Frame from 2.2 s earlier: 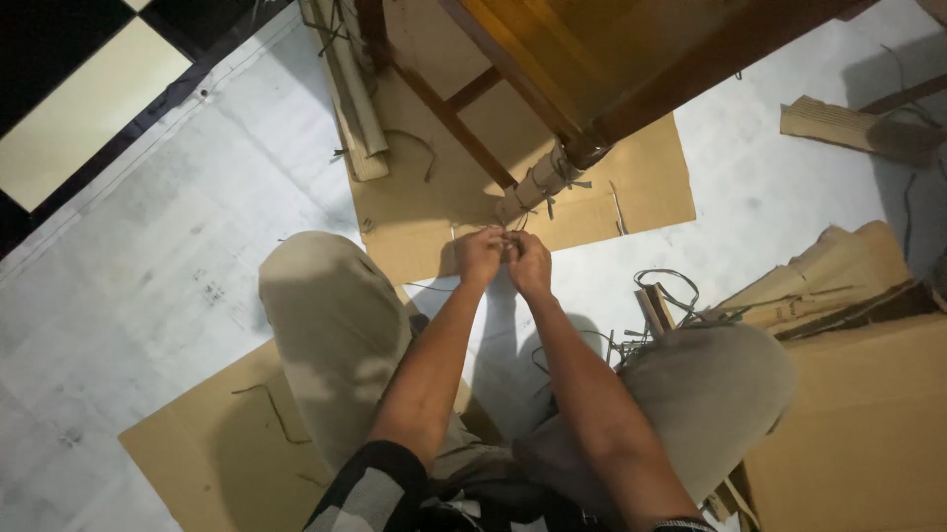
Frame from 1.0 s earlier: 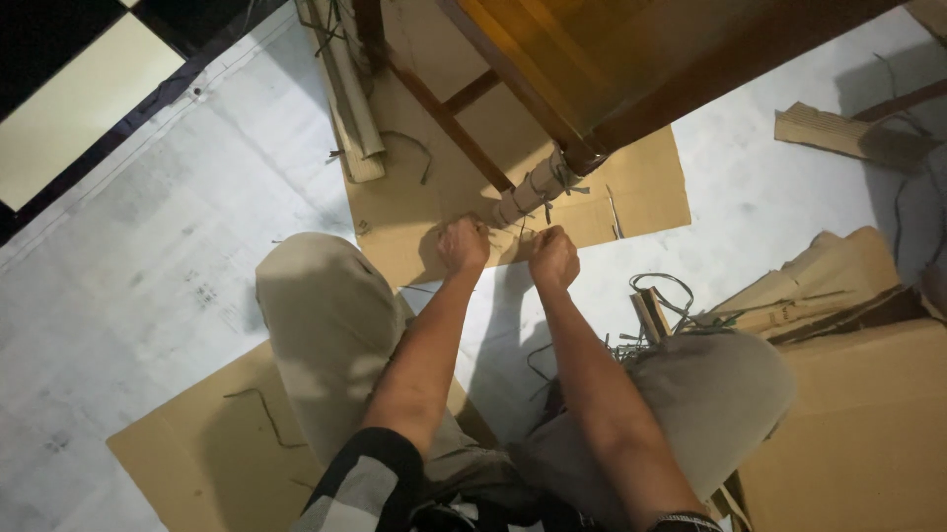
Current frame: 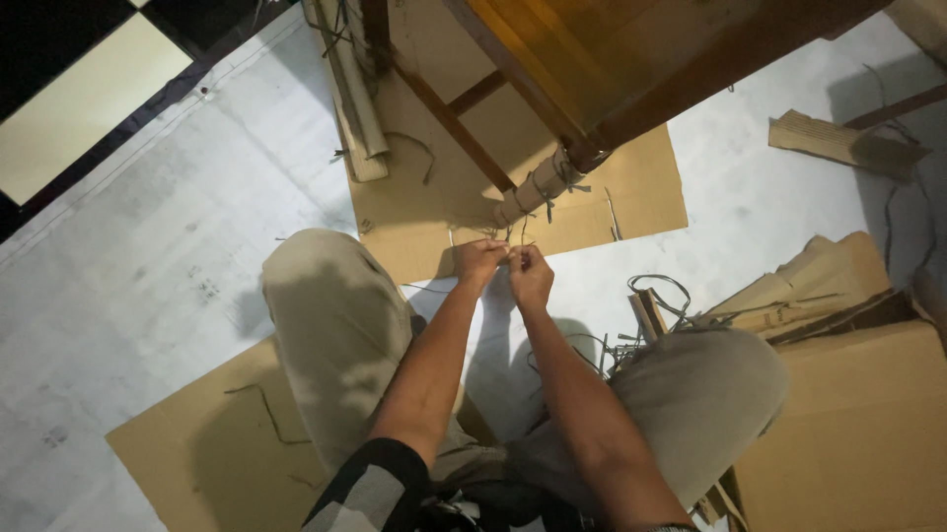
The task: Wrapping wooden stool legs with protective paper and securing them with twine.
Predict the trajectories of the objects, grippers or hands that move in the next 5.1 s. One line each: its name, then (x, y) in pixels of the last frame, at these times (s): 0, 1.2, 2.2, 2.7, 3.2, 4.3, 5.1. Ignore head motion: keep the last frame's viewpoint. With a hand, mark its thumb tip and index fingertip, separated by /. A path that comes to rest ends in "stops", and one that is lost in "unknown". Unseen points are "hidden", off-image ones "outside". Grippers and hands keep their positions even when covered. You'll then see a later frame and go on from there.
left hand: (504, 251)/(505, 242) (501, 240)/(498, 242) (502, 232)/(497, 238) (504, 240)/(502, 235) (505, 243)/(503, 240) (496, 237)/(494, 242) (507, 233)/(499, 232)
right hand: (514, 254)/(513, 255) (510, 245)/(510, 241) (507, 238)/(511, 235) (507, 242)/(506, 238) (512, 246)/(513, 238) (520, 246)/(523, 240) (523, 243)/(530, 238)

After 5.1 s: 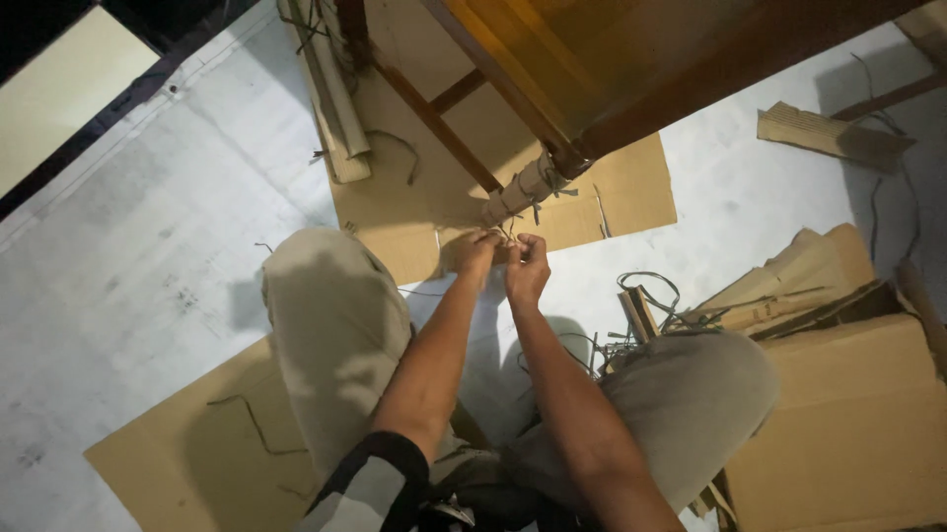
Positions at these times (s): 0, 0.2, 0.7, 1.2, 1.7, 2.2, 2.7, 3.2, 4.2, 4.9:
varnished wooden chair: (599, 59) (599, 59) (599, 59) (599, 59) (599, 59) (599, 59) (599, 59) outside (658, 9) (646, 8)
dark twine piece: (506, 232) (507, 229) (505, 229) (512, 230) (518, 228) (538, 235) hidden hidden (632, 228) (632, 228)
left hand: (496, 231)/(488, 229) (507, 230)/(504, 231) (500, 225)/(500, 228) (501, 232)/(500, 233) (517, 228)/(510, 222) (540, 226)/(547, 215) (546, 163)/(538, 164) (560, 175)/(565, 141) (465, 49)/(452, 23) outside
right hand: (513, 242)/(520, 237) (512, 244)/(518, 239) (504, 244)/(512, 242) (509, 252)/(515, 254) (510, 261)/(508, 262) (547, 237)/(544, 237) (600, 134)/(691, 102) (565, 87)/(692, 44) (752, 97)/(783, 61) (778, 109)/(790, 104)

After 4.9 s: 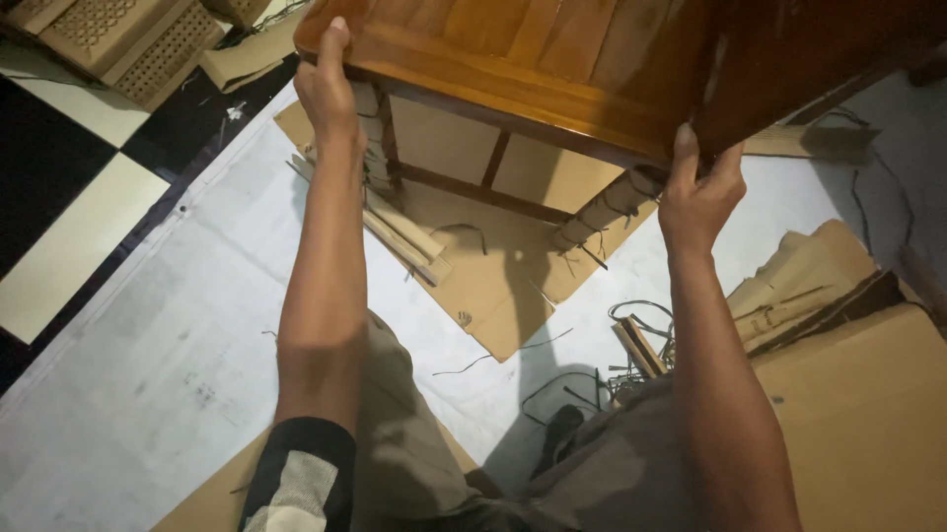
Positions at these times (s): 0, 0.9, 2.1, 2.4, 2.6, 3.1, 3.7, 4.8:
varnished wooden chair: (555, 66) (500, 121) (459, 147) (418, 121) stops
rolled brown paper sleeve: (388, 216) (388, 216) (388, 216) (388, 216) (388, 216) (400, 330) (453, 316) (464, 262)
flat corrugated paper strip: (382, 233) (382, 233) (382, 233) (382, 233) (369, 367) (389, 364) (453, 344) (473, 320)
left hand: (336, 30)/(361, 46) (317, 189)/(336, 192) (359, 303)/(323, 305) (430, 330)/(426, 310) (443, 342)/(444, 329) (483, 357)/(491, 352) (529, 381)/(531, 365) (451, 267)/(454, 253)
right hand: (687, 133)/(698, 126) (702, 124)/(726, 88) (667, 150)/(666, 120) (602, 203)/(603, 193) (531, 264)/(522, 267) (482, 323)/(483, 301) (526, 305)/(529, 295) (530, 270)/(550, 243)

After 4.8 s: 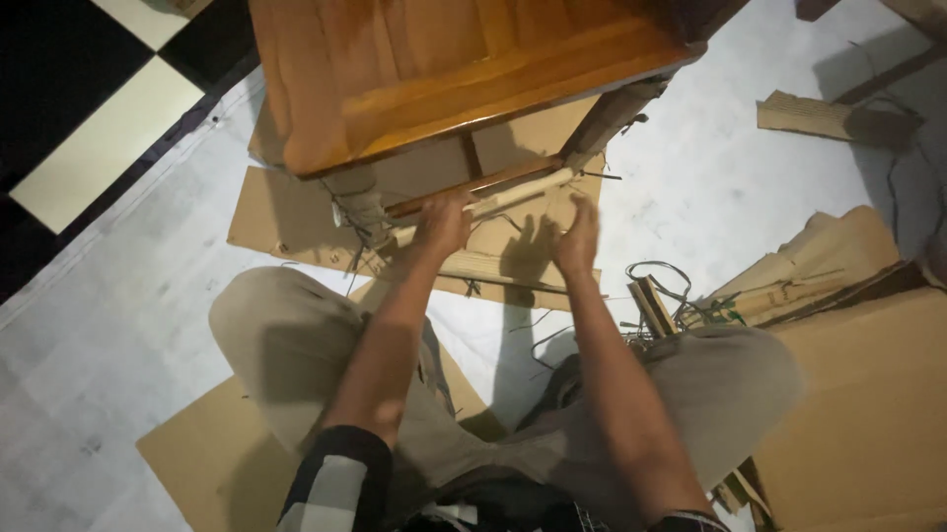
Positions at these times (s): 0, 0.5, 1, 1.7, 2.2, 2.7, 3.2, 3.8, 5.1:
rolled brown paper sleeve: (485, 204) (480, 186) (476, 185) (466, 189) (467, 187) (468, 188) (476, 181) stops
flat corrugated paper strip: (496, 273) (496, 273) (496, 273) (496, 273) (496, 273) (496, 273) (507, 269) (533, 262) (606, 260)
dark twine piece: (489, 218) (489, 218) (489, 218) (489, 218) (489, 218) (489, 218) (489, 218) (488, 216) (538, 219)
left hand: (473, 213)/(476, 200) (456, 174)/(454, 195) (455, 191)/(454, 187) (452, 189)/(448, 178) (466, 198)/(461, 179) (461, 197)/(469, 183) (467, 200)/(475, 175) (473, 259)/(475, 248) (530, 261)/(530, 248)
right hand: (551, 222)/(574, 196) (514, 246)/(519, 228) (504, 234)/(511, 220) (514, 180)/(513, 188) (512, 180)/(520, 190) (503, 181)/(501, 183) (483, 236)/(487, 242) (503, 275)/(502, 281) (534, 241)/(538, 239)

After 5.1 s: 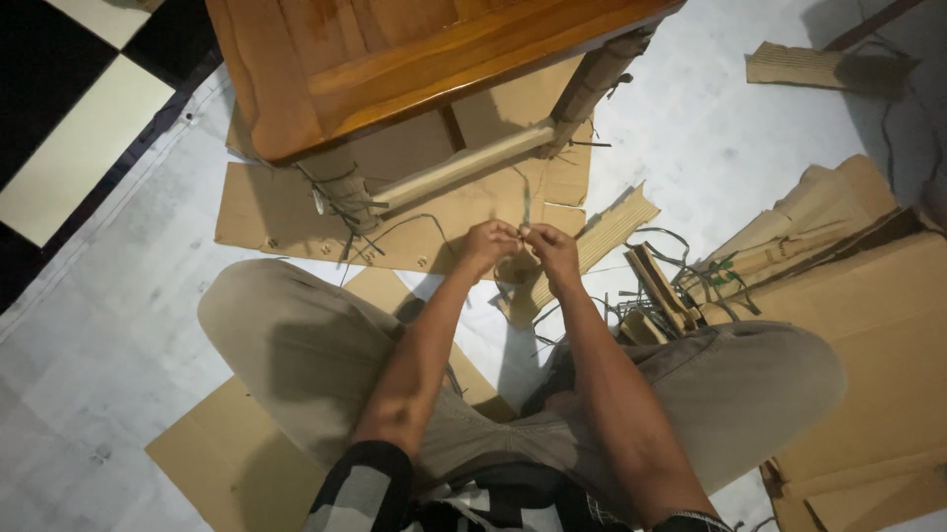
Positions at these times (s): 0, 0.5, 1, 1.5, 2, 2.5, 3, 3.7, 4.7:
rolled brown paper sleeve: (465, 167) (465, 167) (465, 167) (465, 167) (465, 167) (465, 167) (454, 183) (452, 193) (452, 196)
dark twine piece: (525, 207) (555, 248) (542, 226) (498, 238) (503, 233) (540, 213) (537, 172) (533, 152) (535, 162)
left hand: (520, 250)/(520, 237) (515, 276)/(514, 267) (504, 258)/(508, 249) (498, 229)/(499, 233) (504, 227)/(499, 230) (509, 186)/(515, 169) (515, 165)/(519, 143) (527, 160)/(514, 167) (512, 163)/(510, 162)
right hand: (522, 230)/(526, 228) (574, 220)/(571, 218) (556, 220)/(555, 225) (510, 253)/(509, 254) (507, 248)/(513, 244) (539, 226)/(539, 230) (535, 195)/(530, 191) (529, 155)/(527, 169) (534, 180)/(534, 180)

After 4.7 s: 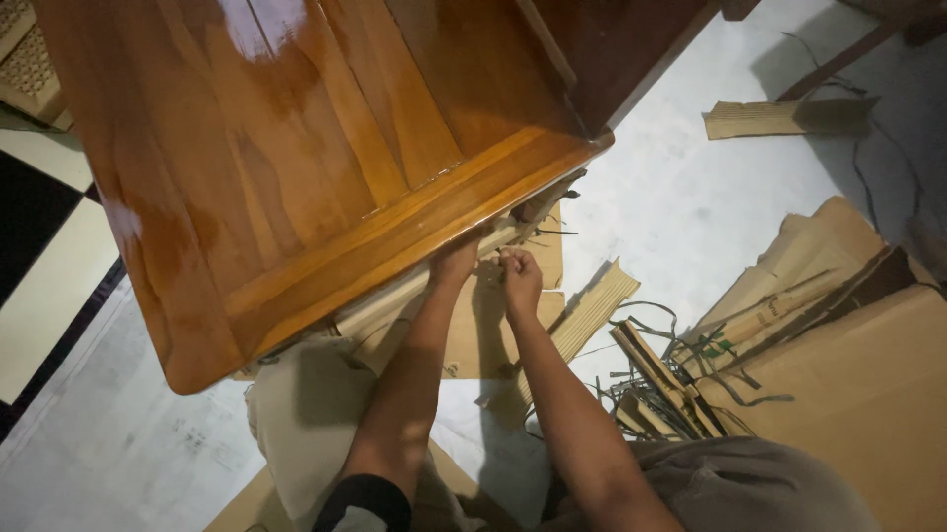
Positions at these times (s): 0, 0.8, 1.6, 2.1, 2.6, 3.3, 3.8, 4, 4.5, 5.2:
dark twine piece: (496, 256) (498, 234) (502, 237) (499, 242) (497, 244) (501, 251) (505, 247) stops
left hand: (479, 235)/(478, 233) (487, 242)/(473, 248) (485, 240)/(492, 232) (500, 231)/(488, 251) (498, 238)/(473, 245) (500, 242)/(505, 239) stops
right hand: (503, 253)/(503, 252) (504, 229)/(502, 232) (511, 233)/(513, 237) (498, 241)/(499, 239) (506, 239)/(510, 244) (501, 257)/(499, 254) (512, 245)/(509, 251) (514, 242)/(514, 245) (508, 244)/(509, 243) (507, 242)/(505, 241)

